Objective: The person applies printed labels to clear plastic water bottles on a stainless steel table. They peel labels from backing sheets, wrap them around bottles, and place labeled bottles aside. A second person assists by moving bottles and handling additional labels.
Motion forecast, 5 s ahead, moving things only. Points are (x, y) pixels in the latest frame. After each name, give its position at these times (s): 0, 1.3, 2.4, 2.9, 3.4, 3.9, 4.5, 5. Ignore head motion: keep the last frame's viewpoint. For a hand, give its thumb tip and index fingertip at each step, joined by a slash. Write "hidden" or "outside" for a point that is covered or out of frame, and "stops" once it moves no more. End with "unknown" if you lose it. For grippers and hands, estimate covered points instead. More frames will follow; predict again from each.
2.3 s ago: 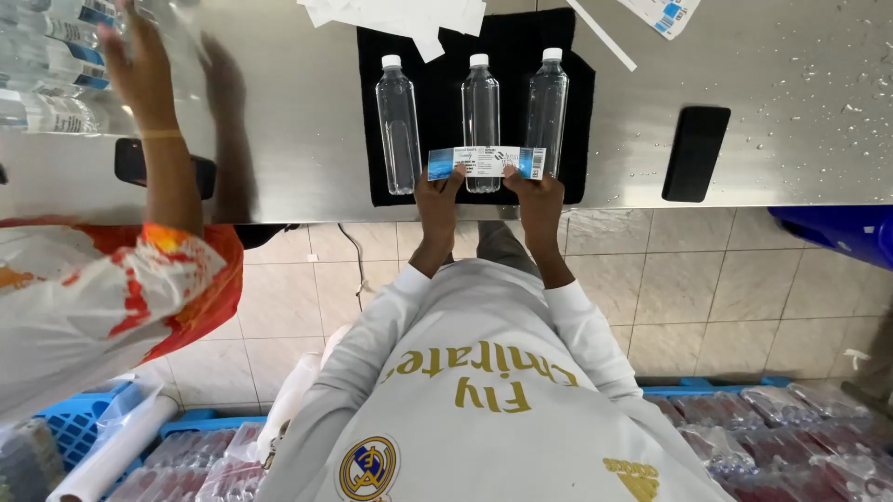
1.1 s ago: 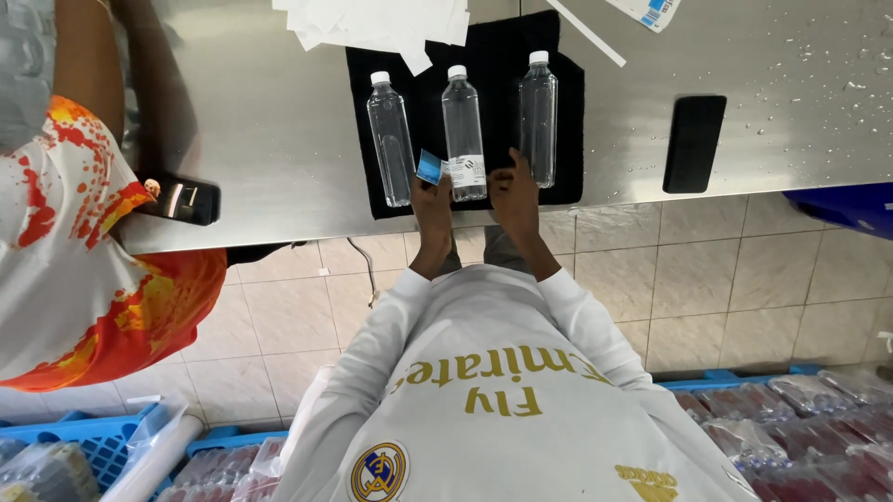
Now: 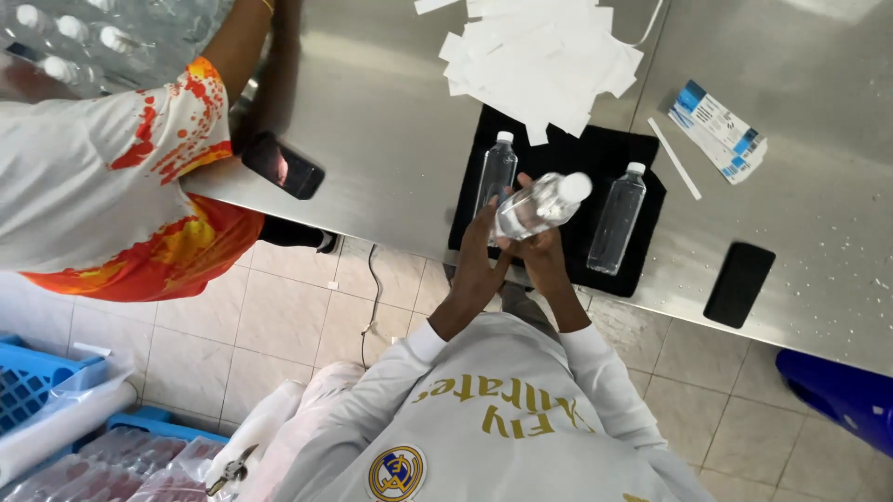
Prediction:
clear water bottle with white cap: (539, 206) (363, 159) stops
blue and white printed label: (516, 218) (374, 165) stops
blue and white printed label: hidden (721, 121) (618, 239) (595, 274) (609, 246) (666, 224) (661, 242) (620, 225)
left hand: (510, 243)/(494, 200) (534, 192)/(497, 174) (602, 231)/(604, 223) (577, 235)/(580, 234) (614, 246)/(615, 237) (480, 188)/(487, 190) (626, 183)/(624, 157) (603, 205)/(608, 199)
right hand: (492, 237)/(522, 179) (738, 136)/(735, 137) (606, 238)/(620, 217) (607, 246)/(615, 233) (613, 246)/(610, 239) (728, 248)/(724, 246) (689, 218)/(689, 207) (633, 210)/(631, 202)

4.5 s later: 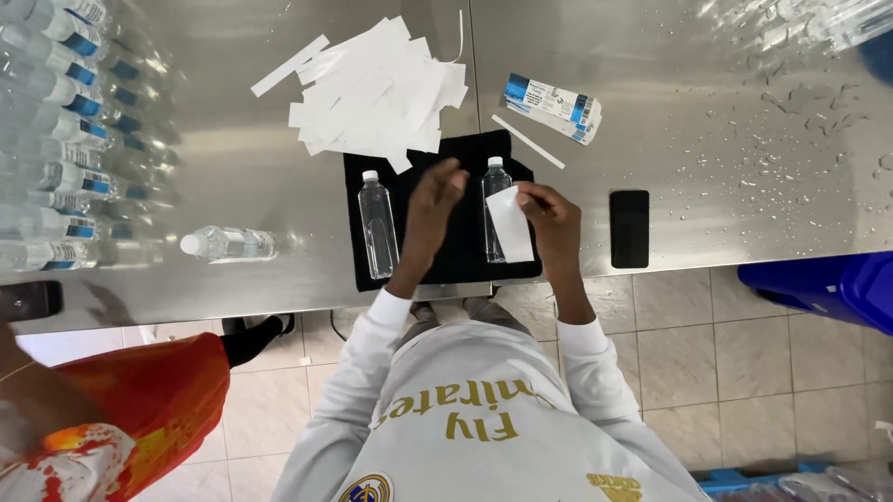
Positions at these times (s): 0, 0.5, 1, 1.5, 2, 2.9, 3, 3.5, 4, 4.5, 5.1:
clear water bottle with white cap: (498, 209) (498, 209) (498, 209) (498, 209) (498, 209) (498, 209) (498, 209) (498, 209) (498, 209) (495, 207) (436, 213)
blue and white printed label: (509, 223) (467, 221) (426, 246) (308, 220) (408, 190) (507, 234) (507, 237) (499, 241) (495, 244) (481, 239) (429, 234)
left hand: (460, 184)/(454, 161) (448, 210)/(454, 202) (413, 217)/(419, 205) (269, 235)/(271, 223) (355, 203)/(394, 183) (486, 224)/(481, 224) (489, 230)/(480, 232) (483, 236)/(474, 238) (481, 238)/(474, 239) (477, 233)/(472, 236) (435, 270)/(401, 236)
right hand: (520, 194)/(520, 184) (465, 206)/(462, 200) (431, 210)/(425, 211) (418, 101)/(453, 74) (413, 206)/(419, 192) (531, 240)/(520, 243) (529, 237)/(527, 238) (518, 232)/(520, 237) (517, 236)/(523, 235) (491, 225)/(503, 226) (403, 258)/(416, 203)

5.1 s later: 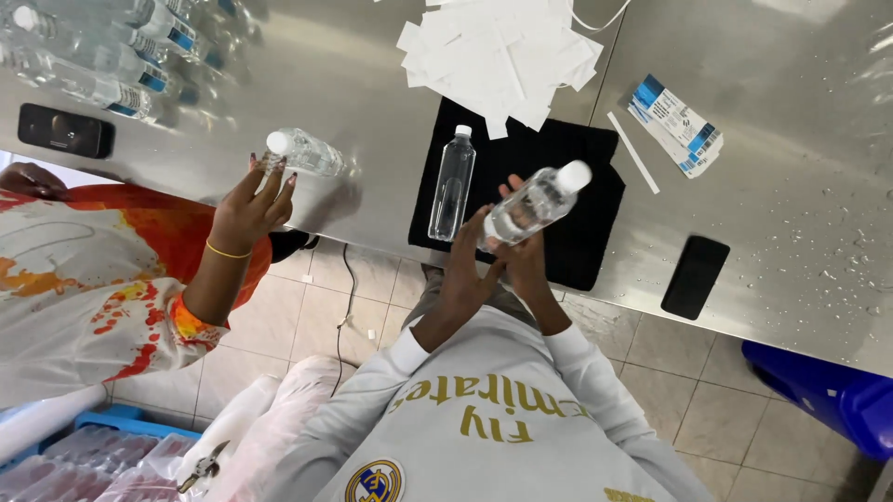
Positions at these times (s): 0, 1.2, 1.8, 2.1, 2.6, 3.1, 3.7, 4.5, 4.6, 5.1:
clear water bottle with white cap: (536, 205) (339, 202) stops
blue and white printed label: (513, 220) (353, 203) stops
blue and white printed label: hidden (668, 122) (587, 215) (586, 231) (571, 248) (559, 221) (496, 210) (559, 227) (561, 225) (630, 168)
thin white backing strip: hidden hidden hidden hidden hidden (616, 244) (569, 114) stops
left hand: (504, 258)/(484, 212) (387, 250)/(355, 249) (556, 187)/(552, 174) (563, 220)/(564, 207) (557, 229)/(564, 220) (509, 193)/(517, 182) (485, 176)/(486, 155) (548, 200)/(556, 193) (548, 193)/(560, 189) (474, 91)/(482, 104)
right hand: (484, 238)/(514, 185) (668, 138)/(672, 137) (604, 232)/(617, 215) (568, 234)/(595, 208) (570, 241)/(584, 226) (677, 253)/(680, 251) (532, 179)/(523, 172) (562, 207)/(556, 204) (569, 204)/(561, 202) (681, 200)/(671, 199)

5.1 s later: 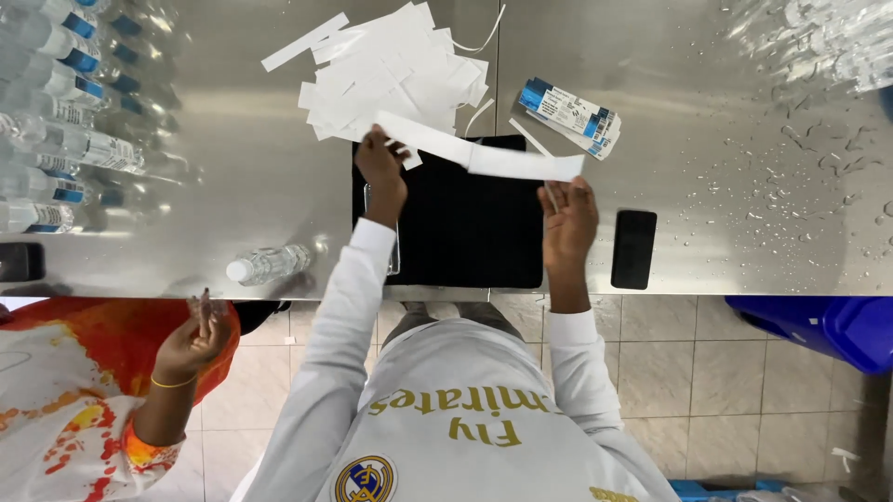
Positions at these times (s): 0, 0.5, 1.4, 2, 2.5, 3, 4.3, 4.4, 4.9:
clear water bottle with white cap: (389, 237) (389, 237) (389, 237) (389, 237) (389, 237) (389, 237) (344, 232) (335, 244) (223, 261)
blue and white printed label: (526, 165) (438, 191) (389, 268) (378, 251) (378, 253) (380, 253) (339, 250) (332, 259) (242, 254)
left hand: (376, 128)/(386, 138) (399, 194)/(440, 193) (389, 264)/(382, 227) (363, 253)/(364, 261) (364, 257)/(363, 265) (368, 255)/(369, 261) (349, 267)/(320, 242) (346, 266)/(315, 238) (273, 245)/(239, 241)
right hand: (578, 182)/(571, 183) (451, 234)/(437, 224) (399, 256)/(403, 251) (402, 251)/(406, 254) (401, 250)/(406, 250) (397, 253)/(402, 251) (329, 273)/(337, 227) (332, 279)/(334, 231) (431, 242)/(435, 208)

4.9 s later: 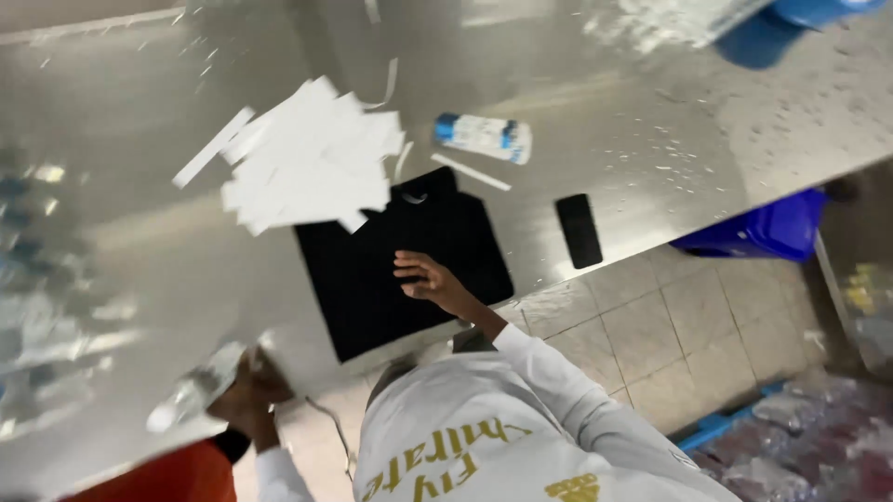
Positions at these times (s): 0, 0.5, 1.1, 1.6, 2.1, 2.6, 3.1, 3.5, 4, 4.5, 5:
clear water bottle with white cap: hidden hidden outside (658, 6) (516, 211) (364, 292) (356, 292) stops
clear water bottle with white cap: hidden hidden outside outside (540, 191) (428, 274) stops
clear water bottle with white cap: hidden hidden (703, 3) (694, 13) (569, 192) (462, 252) stops
blue and white printed label: hidden hidden hidden hidden hidden (482, 143) (479, 139) (487, 140) (519, 220) (542, 247) (524, 280)
left hand: (246, 352)/(208, 362) (358, 230)/(327, 220) (660, 2)/outside (657, 32)/outside (542, 211)/(505, 199) (388, 283)/(339, 275) (425, 291)/(393, 265) (412, 276)/(389, 264) (481, 212)/(475, 203) (516, 232)/(509, 225) (491, 253)/(487, 240)
right hand: (405, 290)/(397, 257) (647, 135)/(653, 124) (684, 16)/(711, 11) (665, 23)/(691, 2) (548, 204)/(548, 197) (441, 261)/(477, 239) (477, 162)/(476, 132) (502, 154)/(496, 148) (537, 221)/(532, 204) (524, 242)/(518, 222) (505, 253)/(501, 243)

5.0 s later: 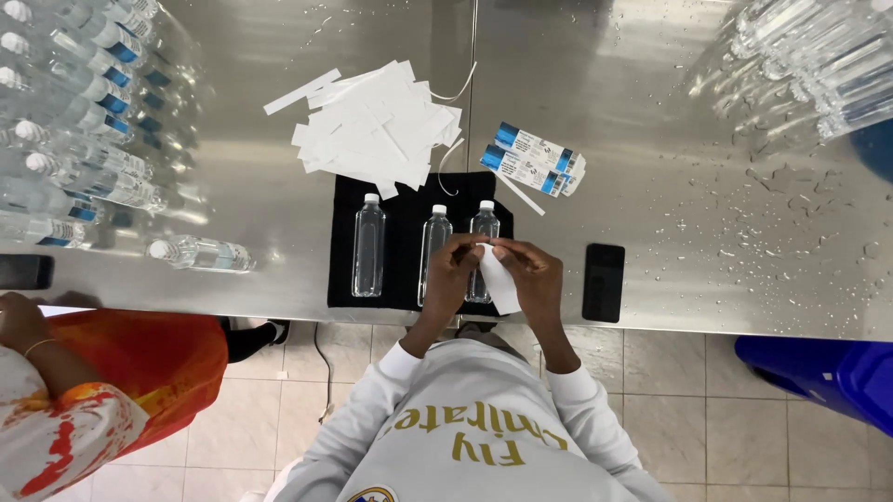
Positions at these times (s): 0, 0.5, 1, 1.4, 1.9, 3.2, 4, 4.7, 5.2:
blue and white printed label: (498, 278) (429, 264) (421, 262) (388, 246) (430, 241) (522, 196) (482, 226) (572, 201) (464, 251)
white backing paper sheet: hidden hidden hidden hidden hidden hidden (468, 215) (353, 139) (346, 132)
left hand: (482, 243)/(485, 232) (420, 241)/(431, 226) (399, 235)/(409, 223) (385, 221)/(383, 205) (425, 239)/(441, 227) (491, 198)/(501, 180) (474, 214)/(486, 206) (339, 141)/(306, 141) (437, 214)/(451, 220)
right hand: (493, 247)/(495, 238) (452, 243)/(454, 234) (457, 234)/(461, 234) (440, 245)/(448, 233) (449, 233)/(445, 233) (552, 209)/(549, 203) (503, 233)/(487, 217) (609, 218)/(609, 204) (470, 277)/(448, 271)

